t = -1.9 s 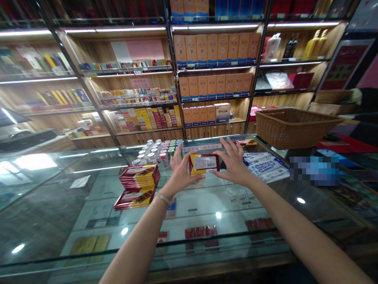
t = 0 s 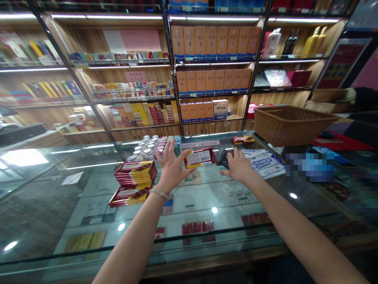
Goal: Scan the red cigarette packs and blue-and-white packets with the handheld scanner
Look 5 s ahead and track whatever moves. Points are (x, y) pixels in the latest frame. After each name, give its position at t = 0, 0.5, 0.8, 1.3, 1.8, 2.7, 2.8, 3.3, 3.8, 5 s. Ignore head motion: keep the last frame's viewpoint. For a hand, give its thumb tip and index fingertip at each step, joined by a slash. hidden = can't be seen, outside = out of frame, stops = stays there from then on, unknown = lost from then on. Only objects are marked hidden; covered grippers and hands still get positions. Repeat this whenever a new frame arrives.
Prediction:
red and yellow flat pack: (200, 158) (200, 159) (200, 158) (190, 151) (185, 148) (184, 148) (184, 148) (186, 149) (188, 151) (190, 152)
dark handheld barcode scanner: (222, 158) (222, 158) (222, 157) (218, 147) (206, 156) (206, 157) (209, 155) (216, 155) (218, 158) (219, 160)
left hand: (193, 169)/(190, 152) (193, 169)/(190, 153) (194, 169)/(189, 152) (185, 162)/(179, 146) (182, 160)/(173, 144) stops
right hand: (220, 171)/(228, 155) (222, 167)/(229, 158) (224, 166)/(228, 159) (216, 157)/(218, 152) (209, 169)/(211, 169) (211, 170)/(210, 162) (213, 168)/(214, 159) (221, 165)/(221, 157) (218, 168)/(223, 161) (215, 169)/(223, 153)

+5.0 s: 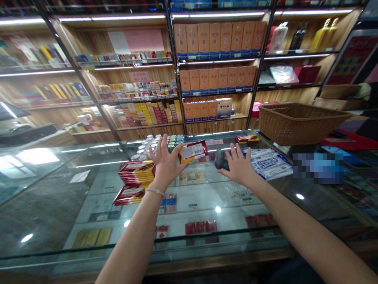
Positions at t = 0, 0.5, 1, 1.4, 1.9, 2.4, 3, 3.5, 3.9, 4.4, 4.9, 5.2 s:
red and yellow flat pack: (193, 151) (201, 156) (204, 160) (205, 160) (205, 163) (205, 162) (209, 165) (211, 158) (210, 158) (209, 158) stops
left hand: (188, 162)/(182, 147) (196, 167)/(190, 150) (197, 171)/(194, 152) (199, 171)/(196, 148) (202, 173)/(202, 155) (204, 171)/(200, 153) (210, 176)/(206, 156) (204, 172)/(191, 144) (199, 170)/(195, 147) (195, 167)/(193, 150) (194, 165)/(192, 150) (194, 163)/(192, 148)
right hand: (218, 168)/(226, 152) (215, 165)/(218, 143) (216, 167)/(216, 150) (216, 168)/(216, 151) (214, 171)/(212, 155) (220, 164)/(216, 144) (210, 175)/(208, 156) (217, 165)/(218, 149) stops

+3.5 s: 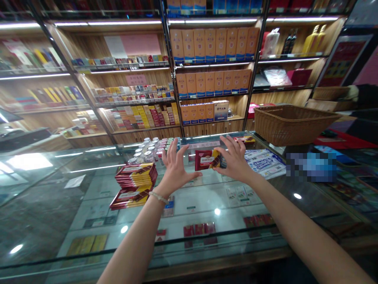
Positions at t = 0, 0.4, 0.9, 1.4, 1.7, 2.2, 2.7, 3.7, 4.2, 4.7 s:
red and yellow flat pack: (208, 159) (207, 160) (206, 160) (205, 160) (205, 158) (198, 157) (181, 169) (129, 199) (133, 202) (132, 202)
left hand: (201, 173)/(188, 146) (197, 172)/(192, 149) (192, 169)/(190, 152) (192, 167)/(190, 152) (191, 166)/(189, 150) (181, 165)/(182, 147) (164, 175)/(164, 159) (112, 207)/(116, 188) (118, 211)/(122, 193) (119, 209)/(122, 193)
right hand: (214, 166)/(215, 151) (215, 166)/(216, 151) (215, 167)/(215, 152) (214, 167)/(216, 151) (213, 167)/(215, 150) (207, 166)/(209, 148) (190, 178)/(193, 159) (138, 209)/(146, 184) (140, 211)/(146, 189) (140, 209)/(147, 194)

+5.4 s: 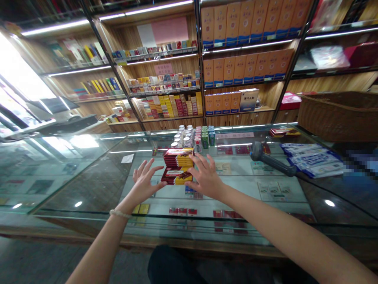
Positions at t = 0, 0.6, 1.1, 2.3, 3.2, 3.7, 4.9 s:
left hand: (164, 181)/(162, 168) (176, 163)/(165, 145) (212, 155)/(207, 136) (235, 154)/(229, 138) (262, 131)/(256, 118) (277, 125)/(267, 111) (274, 136)/(267, 128)
right hand: (184, 184)/(189, 172) (205, 163)/(202, 145) (233, 151)/(230, 136) (251, 150)/(249, 138) (284, 130)/(281, 121) (294, 132)/(289, 120) (290, 136)/(284, 128)

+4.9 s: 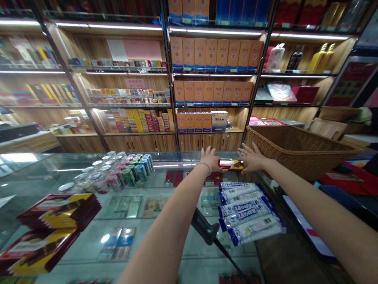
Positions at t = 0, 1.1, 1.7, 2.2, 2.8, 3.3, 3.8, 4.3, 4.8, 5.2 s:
red and yellow flat pack: (232, 164) (201, 154) (160, 168) (150, 184) (151, 202) (151, 205) (149, 206) (146, 216) (144, 212) (144, 220)
left hand: (224, 174)/(220, 161) (190, 166)/(188, 149) (147, 178)/(147, 158) (137, 193)/(137, 172) (139, 209)/(139, 186) (139, 212)/(140, 189) (140, 213)/(141, 187) (149, 219)/(150, 196) (148, 216)/(147, 193) (154, 235)/(154, 197)
right hand: (241, 173)/(237, 162) (213, 163)/(214, 149) (177, 174)/(180, 156) (172, 190)/(177, 169) (170, 208)/(178, 186) (170, 212)/(178, 186) (169, 215)/(173, 193) (160, 223)/(160, 201) (160, 224)/(159, 193) (159, 226)/(162, 194)

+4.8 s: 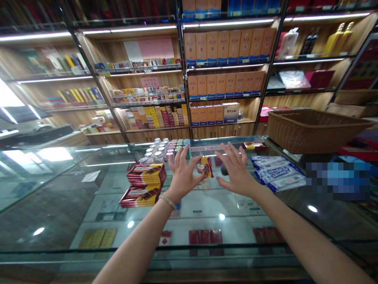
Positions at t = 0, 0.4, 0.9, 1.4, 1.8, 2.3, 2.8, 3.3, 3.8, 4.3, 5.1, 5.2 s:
dark handheld barcode scanner: (224, 170) (224, 170) (224, 170) (224, 170) (224, 170) (224, 170) (224, 170) (229, 167) (231, 160) (216, 158) (213, 164) (213, 164)
red and yellow flat pack: (205, 167) (207, 172) (210, 168) (211, 166) (211, 167) (207, 162) (205, 161) (204, 161) (203, 160) (196, 154) stops
left hand: (203, 174)/(201, 158) (212, 184)/(207, 160) (209, 183)/(196, 148) (205, 181)/(201, 155) (200, 178)/(199, 157) (198, 172)/(195, 156) (197, 171)/(193, 156) (197, 171)/(192, 155) (196, 169)/(191, 154) (190, 165)/(185, 150) stops
right hand: (217, 175)/(215, 154) (212, 180)/(212, 158) (217, 174)/(218, 158) (221, 171)/(220, 158) (220, 173)/(220, 158) (220, 174)/(226, 145) (223, 182)/(234, 157) (230, 176)/(234, 169) (231, 168)/(236, 164) (221, 170)/(221, 165) (219, 176)/(216, 170) (218, 177)/(216, 170)

